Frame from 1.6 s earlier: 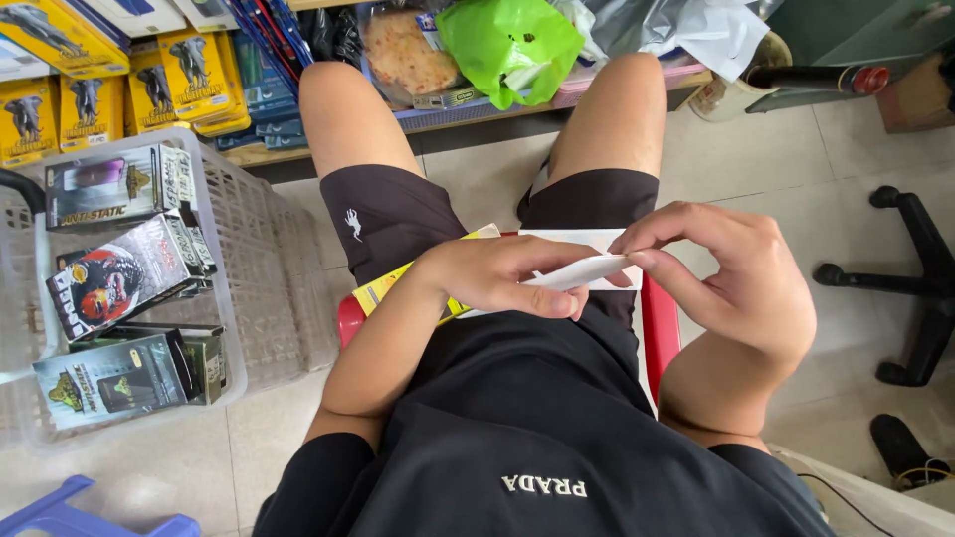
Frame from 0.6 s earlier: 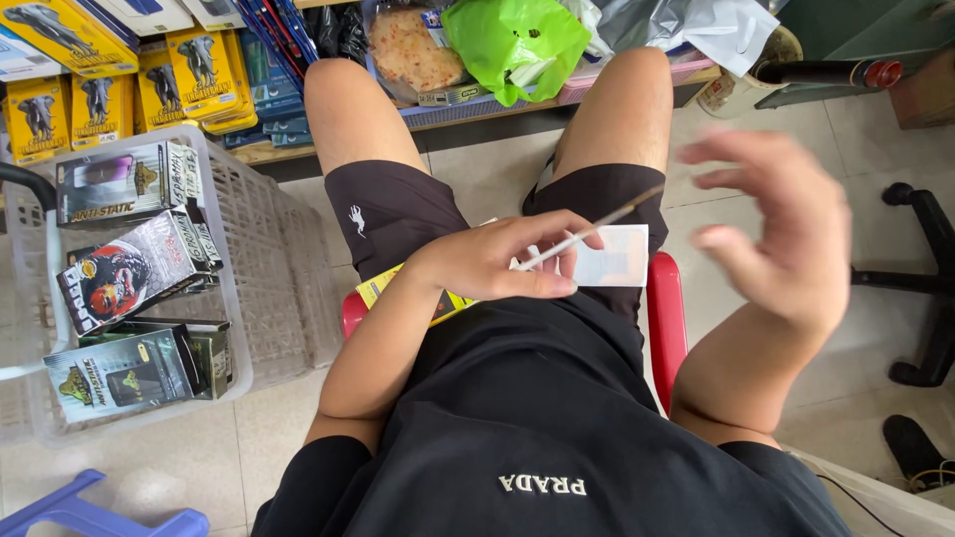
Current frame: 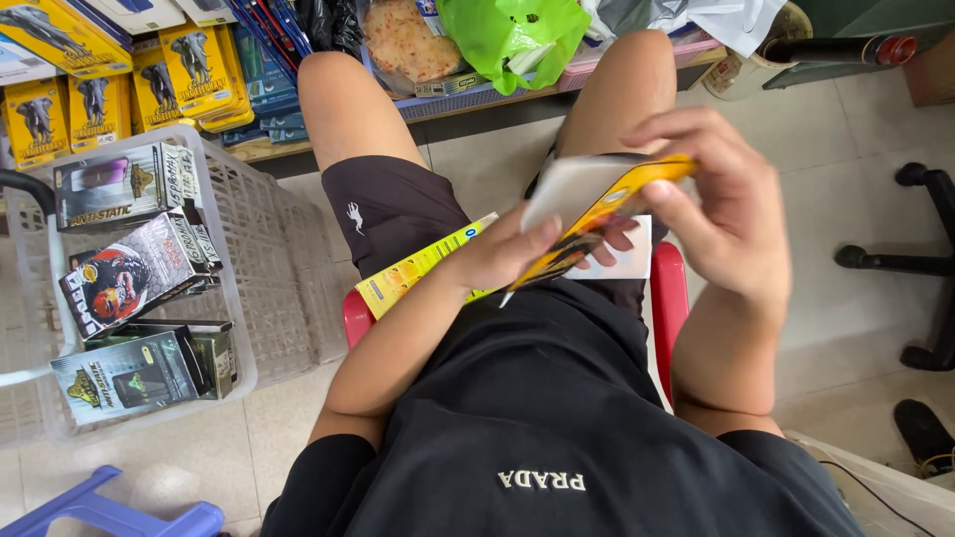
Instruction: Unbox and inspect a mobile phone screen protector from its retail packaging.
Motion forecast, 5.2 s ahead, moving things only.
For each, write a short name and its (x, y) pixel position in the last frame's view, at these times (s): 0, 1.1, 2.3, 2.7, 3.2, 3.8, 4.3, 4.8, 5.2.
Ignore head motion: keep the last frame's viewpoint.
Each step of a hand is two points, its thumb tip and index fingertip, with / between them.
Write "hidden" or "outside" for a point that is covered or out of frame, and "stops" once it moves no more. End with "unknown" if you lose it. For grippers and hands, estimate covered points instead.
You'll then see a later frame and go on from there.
translucent white sleeve: (560, 201) (482, 198) (541, 209) (593, 223) (573, 217) (544, 239) (550, 221) (546, 215) (548, 204)
yellow tiger-print screen protector: (604, 213) (489, 180) (567, 229) (634, 209) (677, 205) (759, 181) (756, 183) (717, 149) (622, 160)
left hand: (550, 213)/(604, 188) (434, 162)/(504, 122) (530, 199)/(604, 219) (590, 229)/(615, 211) (567, 219)/(569, 161) (566, 241)/(563, 217) (554, 225)/(554, 207) (556, 213)/(550, 186) (549, 200)/(546, 175)
right hand: (661, 180)/(658, 170) (510, 342)/(467, 256) (660, 167)/(579, 93) (645, 205)/(646, 159) (713, 199)/(741, 167) (809, 179)/(872, 149) (836, 174)/(900, 143) (756, 148)/(867, 104) (685, 162)/(709, 131)

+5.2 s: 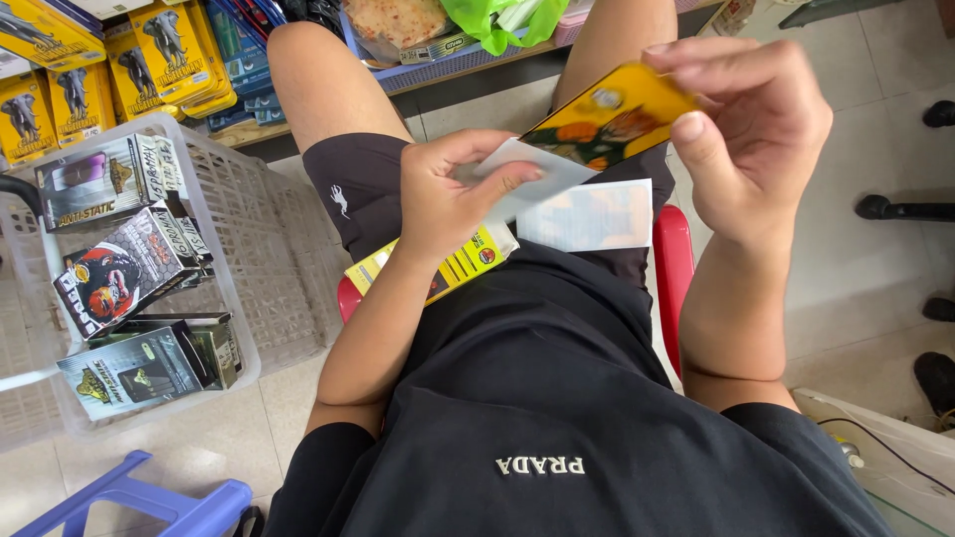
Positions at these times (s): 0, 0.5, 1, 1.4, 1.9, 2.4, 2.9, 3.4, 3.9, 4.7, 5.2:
yellow retail box: (436, 264) (436, 264) (433, 247) (467, 229) (462, 224) (485, 227) (460, 234) (436, 243) stops
translucent white sleeve: (530, 176) (516, 172) (603, 175) (616, 244) (586, 230) hidden hidden hidden hidden hidden hidden
yellow tiger-print screen protector: (604, 122) (522, 167) (603, 175) (616, 244) (586, 230) hidden hidden hidden hidden hidden hidden
translucent white sleeve: (585, 216) (585, 216) (585, 216) (585, 216) (585, 216) (585, 216) (600, 191) (626, 184) (546, 230) (559, 239) (572, 230)
yellow tiger-print screen protector: hidden hidden hidden hidden hidden hidden (593, 201) (592, 212) (564, 234) (558, 245) (559, 240)
left hand: (531, 171)/(526, 145) (522, 165)/(513, 141) (487, 270)/(477, 189) (503, 254)/(472, 185) (509, 258)/(475, 176) (522, 271)/(508, 159) (509, 265)/(484, 163) (565, 272)/(588, 158) (550, 279)/(614, 222) (548, 284)/(608, 226) (551, 279)/(606, 226)
right hand: (674, 119)/(699, 82) (533, 191)/(534, 135) (642, 182)/(647, 147) (645, 262)/(689, 248) (625, 247)/(629, 222) (615, 213)/(650, 139) (642, 186)/(660, 140) (645, 185)/(672, 152) (629, 210)/(640, 197) (620, 209)/(618, 204) (608, 221)/(618, 198)

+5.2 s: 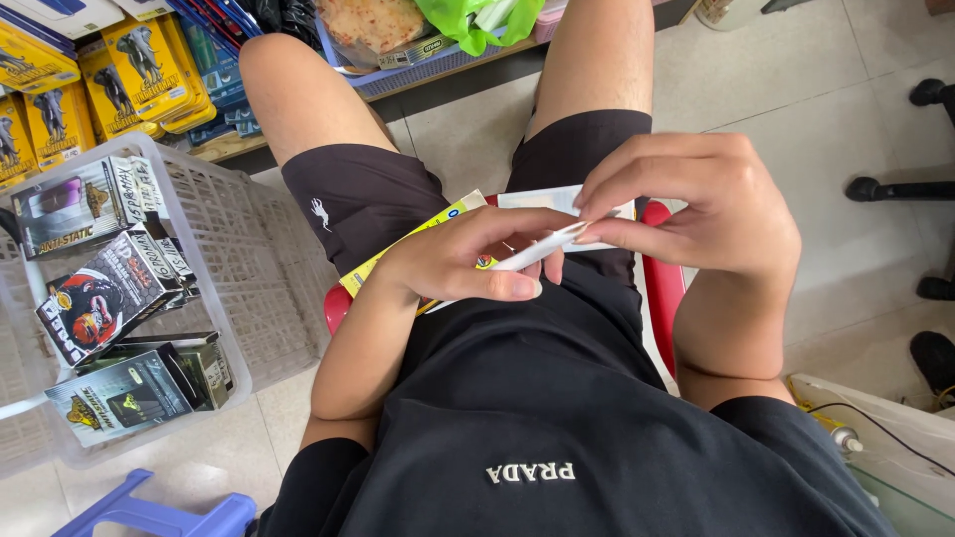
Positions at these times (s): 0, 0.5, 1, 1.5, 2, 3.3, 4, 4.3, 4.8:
translucent white sleeve: (530, 255) (526, 238) (490, 225) (505, 227) (423, 199) (478, 210) (528, 219) (510, 211) (504, 222)
yellow tiger-print screen protector: (537, 251) (532, 236) (693, 135) (583, 209) (458, 150) (540, 194) (631, 194) (741, 144) (712, 139)
left hand: (531, 290)/(586, 233) (525, 275)/(587, 218) (511, 253)/(556, 212) (539, 250)/(594, 219) (391, 150)/(487, 137) (493, 183)/(571, 208) (541, 221)/(545, 199) (516, 212)/(511, 181) (528, 219)/(524, 200)
right hand: (584, 230)/(592, 208) (592, 190)/(596, 183) (806, 83)/(786, 79) (642, 110)/(639, 119) (505, 325)/(459, 251) (618, 145)/(562, 48) (653, 191)/(667, 155) (893, 121)/(878, 101) (788, 118)/(852, 82)

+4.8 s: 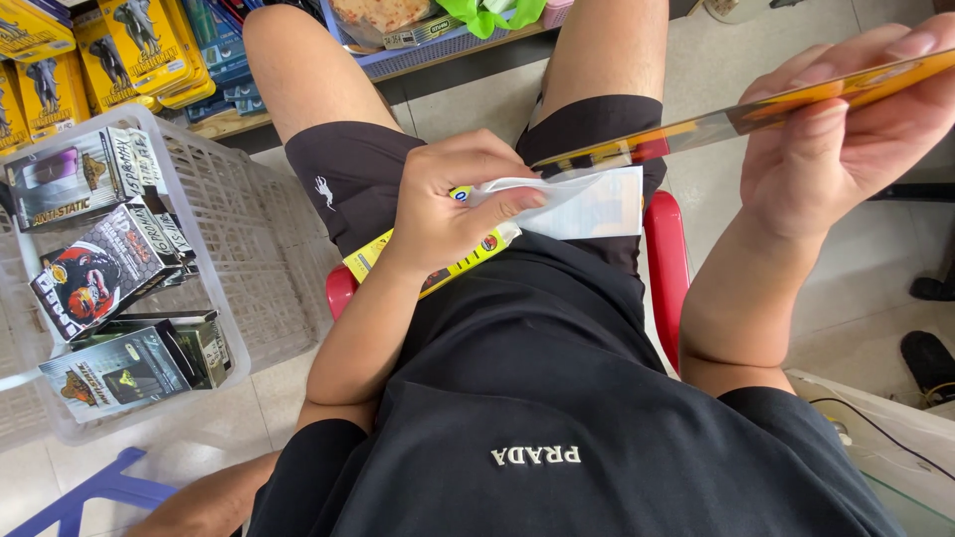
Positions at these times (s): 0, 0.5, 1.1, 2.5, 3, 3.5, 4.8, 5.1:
yellow retail box: (436, 251) (436, 251) (436, 251) (433, 235) (468, 196) (465, 199) (444, 230) (442, 231)
translucent white sleeve: (530, 194) (525, 184) (524, 184) (582, 173) (667, 220) (631, 213) hidden hidden
yellow tiger-print screen protector: (731, 124) (704, 113) (659, 114) (582, 173) (667, 220) (631, 213) hidden hidden
left hand: (540, 200)/(536, 181) (538, 192)/(516, 176) (529, 177)/(524, 157) (485, 258)/(476, 175) (504, 226)/(491, 148) (509, 236)/(487, 137) (495, 258)/(488, 151) (509, 241)/(498, 150)
right hand: (813, 102)/(881, 66) (737, 112)/(897, 28) (710, 113)/(806, 51) (634, 171)/(655, 152) (730, 250)/(851, 208) (704, 218)/(745, 193) (617, 211)/(629, 155) (610, 217)/(616, 157)

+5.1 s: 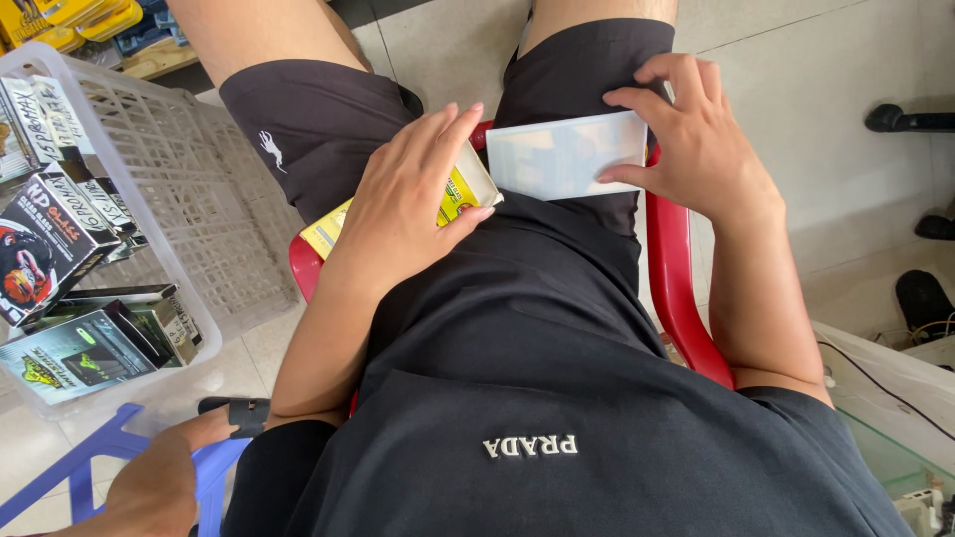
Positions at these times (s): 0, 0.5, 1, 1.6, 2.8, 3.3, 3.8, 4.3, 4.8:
yellow retail box: (410, 209) (354, 254) stops
translucent white sleeve: (567, 155) (600, 212) (550, 197) (544, 192) (444, 102) (413, 94) (424, 106) (473, 126) (516, 133)
yellow tiger-print screen protector: (567, 155) (599, 212) (550, 196) (551, 186) (508, 114) (486, 104) (481, 109) (527, 128) (565, 148)
left hand: (492, 212)/(473, 105) (581, 295)/(631, 153) (555, 267)/(605, 166) (541, 265)/(592, 178) (418, 113)/(553, 103) (396, 104)/(527, 65) (403, 108)/(503, 80) (462, 127)/(551, 132) (510, 148)/(597, 177)
right hand: (607, 177)/(615, 107) (614, 201)/(632, 176) (614, 160)/(646, 134) (632, 120)/(655, 119) (638, 172)/(659, 34) (499, 320)/(434, 265) (527, 299)/(441, 201) (600, 229)/(495, 119) (666, 123)/(568, 19)

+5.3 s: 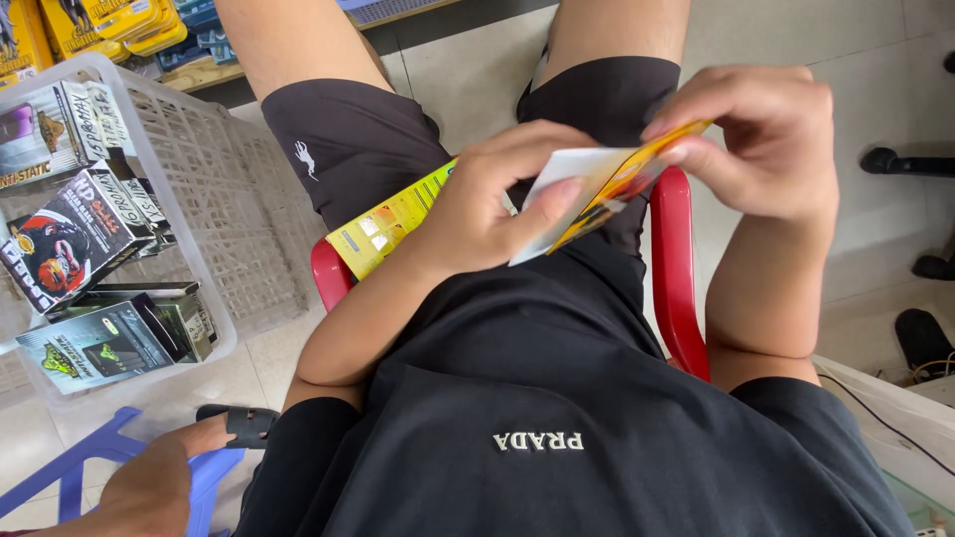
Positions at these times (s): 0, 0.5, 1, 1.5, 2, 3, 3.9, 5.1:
yellow retail box: (400, 224) (400, 224) (400, 224) (400, 224) (424, 214) (445, 201) (432, 202) (444, 202)
translucent white sleeve: (560, 194) (546, 177) (540, 174) (524, 159) (595, 115) (651, 162) (609, 198) hidden
yellow tiger-print screen protector: (619, 186) (769, 136) (726, 100) (561, 139) (595, 115) (651, 162) (609, 198) hidden
left hand: (574, 187)/(596, 160) (556, 182)/(547, 126) (554, 164)/(547, 94) (538, 148)/(519, 73) (509, 194)/(484, 110) (494, 237)/(446, 189) (494, 234)/(446, 182) (503, 234)/(441, 153)
right hand: (662, 139)/(665, 122) (934, 125)/(899, 97) (865, 82)/(883, 56) (598, 150)/(610, 120) (644, 123)/(679, 111) (724, 176)/(801, 80) (673, 206)/(706, 174) (511, 240)/(506, 188)

